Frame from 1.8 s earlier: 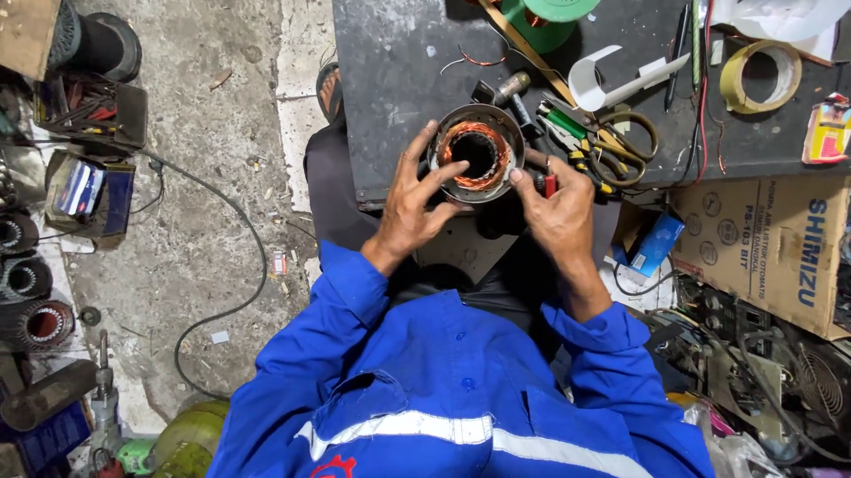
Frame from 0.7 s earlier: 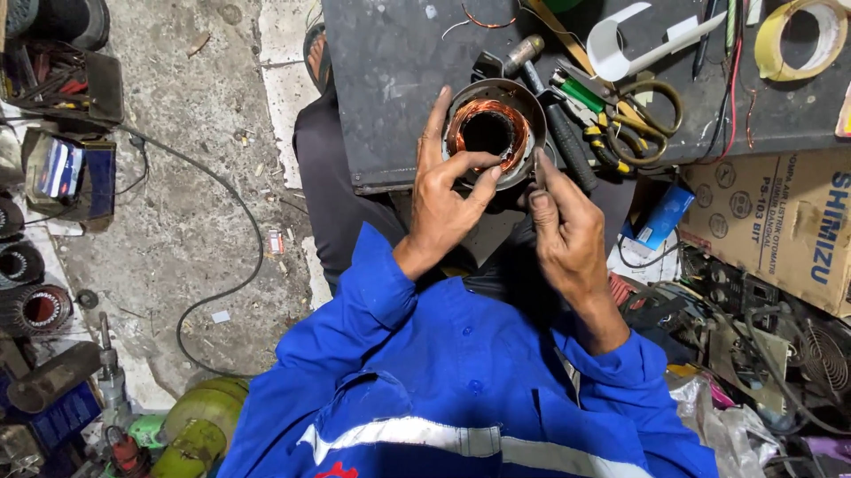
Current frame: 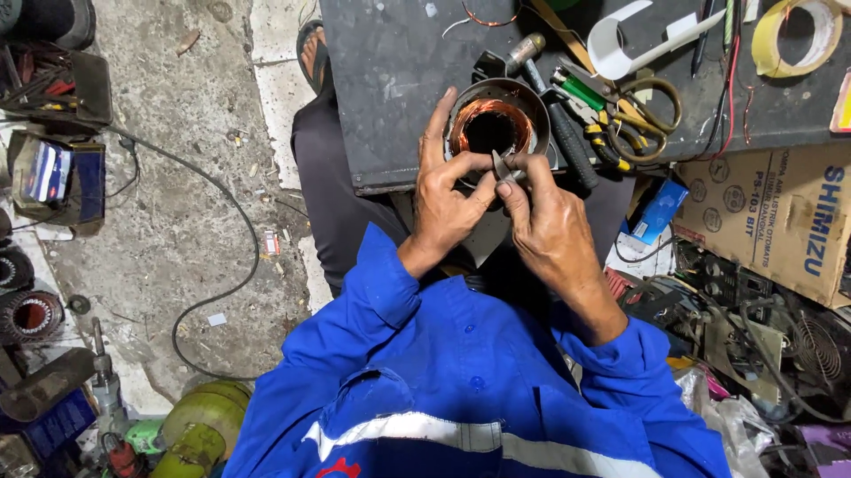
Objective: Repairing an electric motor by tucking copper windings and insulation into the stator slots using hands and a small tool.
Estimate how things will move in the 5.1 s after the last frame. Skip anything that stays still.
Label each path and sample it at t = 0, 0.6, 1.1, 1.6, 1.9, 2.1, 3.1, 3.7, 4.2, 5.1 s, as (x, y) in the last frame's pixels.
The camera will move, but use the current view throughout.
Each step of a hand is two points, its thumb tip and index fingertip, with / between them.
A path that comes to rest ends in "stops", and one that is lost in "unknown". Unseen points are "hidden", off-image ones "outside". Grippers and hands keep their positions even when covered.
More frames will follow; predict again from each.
small knife with red handle: (503, 170) (507, 166) (525, 183) (502, 171) (504, 171) (589, 152) (512, 170) (499, 172) (498, 170) (517, 172)
right hand: (504, 182)/(510, 171) (511, 183)/(509, 168) (523, 192)/(525, 156) (502, 186)/(510, 168) (509, 184)/(511, 168) (595, 148)/(594, 123) (518, 186)/(514, 169) (500, 187)/(507, 166) (497, 185)/(509, 169) (523, 187)/(522, 169)

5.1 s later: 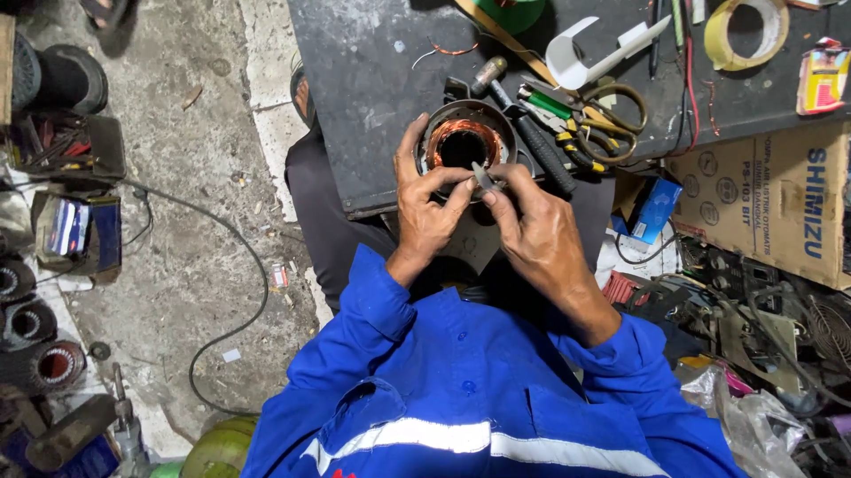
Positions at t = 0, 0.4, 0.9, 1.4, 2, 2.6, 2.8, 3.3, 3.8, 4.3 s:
small knife with red handle: (483, 179) (486, 182) (472, 182) (538, 158) (495, 181) (510, 155) (517, 160) (519, 162) (532, 185) (502, 182)
right hand: (490, 193)/(487, 176) (492, 197)/(495, 164) (474, 196)/(476, 178) (533, 166)/(526, 134) (494, 189)/(483, 167) (497, 164)/(499, 168) (496, 164)/(499, 167) (489, 165)/(490, 165) (497, 184)/(502, 169) (505, 192)/(486, 171)

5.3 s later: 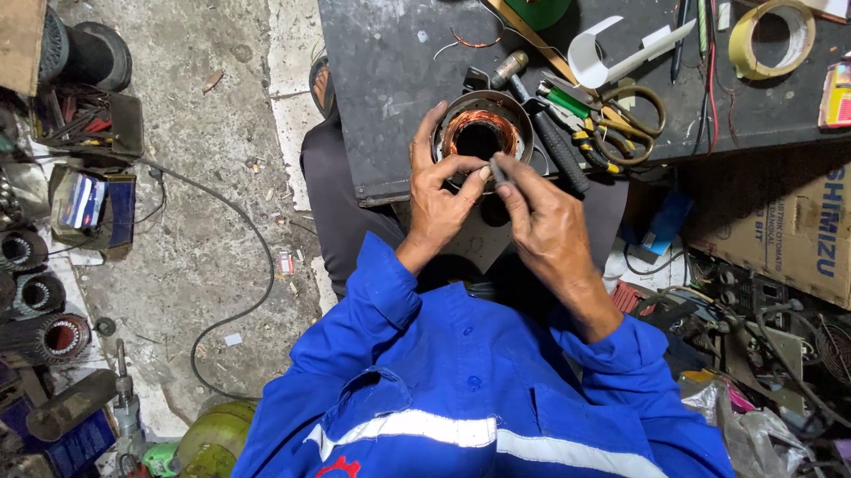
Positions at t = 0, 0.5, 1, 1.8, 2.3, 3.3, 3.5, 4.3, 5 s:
small knife with red handle: (499, 174) (500, 181) (504, 186) (494, 188) (491, 182) (493, 182) (496, 182) (514, 193) (493, 184)
right hand: (506, 180)/(494, 155) (501, 190)/(498, 153) (505, 194)/(504, 158) (498, 201)/(492, 159) (497, 193)/(491, 162) (501, 194)/(495, 164) (502, 195)/(494, 169) (517, 203)/(513, 160) (499, 194)/(488, 167)

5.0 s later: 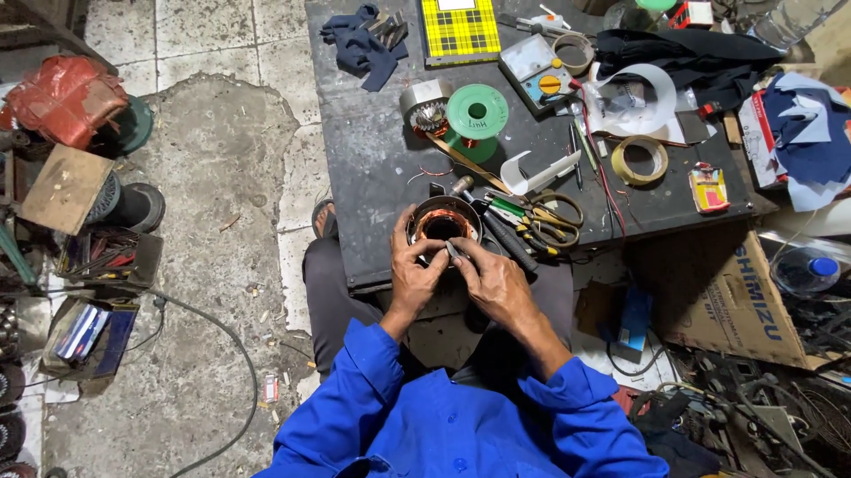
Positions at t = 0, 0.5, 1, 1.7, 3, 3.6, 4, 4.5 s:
small knife with red handle: (453, 252) (484, 232) (451, 255) (456, 249) (451, 252) (474, 251) (479, 241) (461, 238)
right hand: (458, 258)/(448, 241) (489, 238)/(479, 214) (455, 263)/(450, 241) (461, 254)/(455, 240) (455, 259)/(451, 244) (474, 253)/(468, 228) (480, 246)/(473, 225) (448, 249)/(460, 248)

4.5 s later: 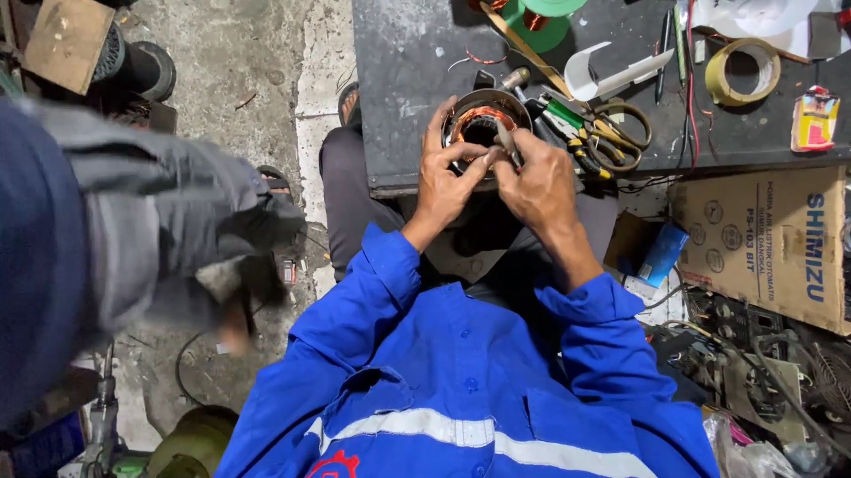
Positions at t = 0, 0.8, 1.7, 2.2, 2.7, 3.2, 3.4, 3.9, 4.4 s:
small knife with red handle: (508, 143) (497, 163) (539, 142) (507, 175) (528, 158) (500, 153) (496, 154) (493, 154) (598, 105)
right hand: (490, 155)/(504, 156) (500, 168)/(500, 142) (531, 140)/(536, 124) (492, 189)/(505, 163) (531, 139)/(522, 148) (500, 155)/(494, 144) (495, 159)/(494, 144) (493, 161)/(492, 143) (597, 107)/(594, 78)

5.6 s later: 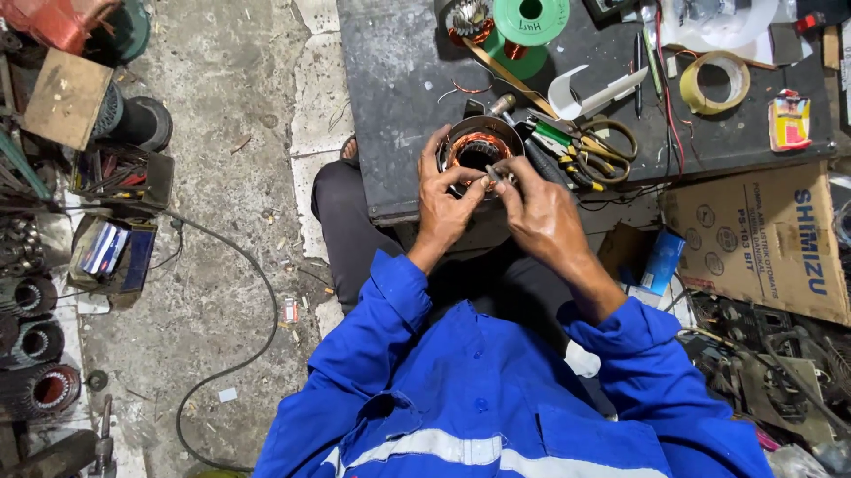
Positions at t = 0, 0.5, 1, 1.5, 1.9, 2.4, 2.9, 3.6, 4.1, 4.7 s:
small knife with red handle: (495, 177) (499, 184) (488, 182) (499, 174) (497, 185) (486, 178) (538, 152) (487, 182) (538, 149) (489, 183)
right hand: (503, 182)/(494, 170) (502, 191)/(498, 168) (494, 192)/(491, 175) (507, 185)/(498, 167) (502, 193)/(499, 167) (491, 190)/(493, 179) (540, 164)/(535, 139) (493, 195)/(489, 179) (545, 163)/(540, 131) (493, 191)/(492, 177)

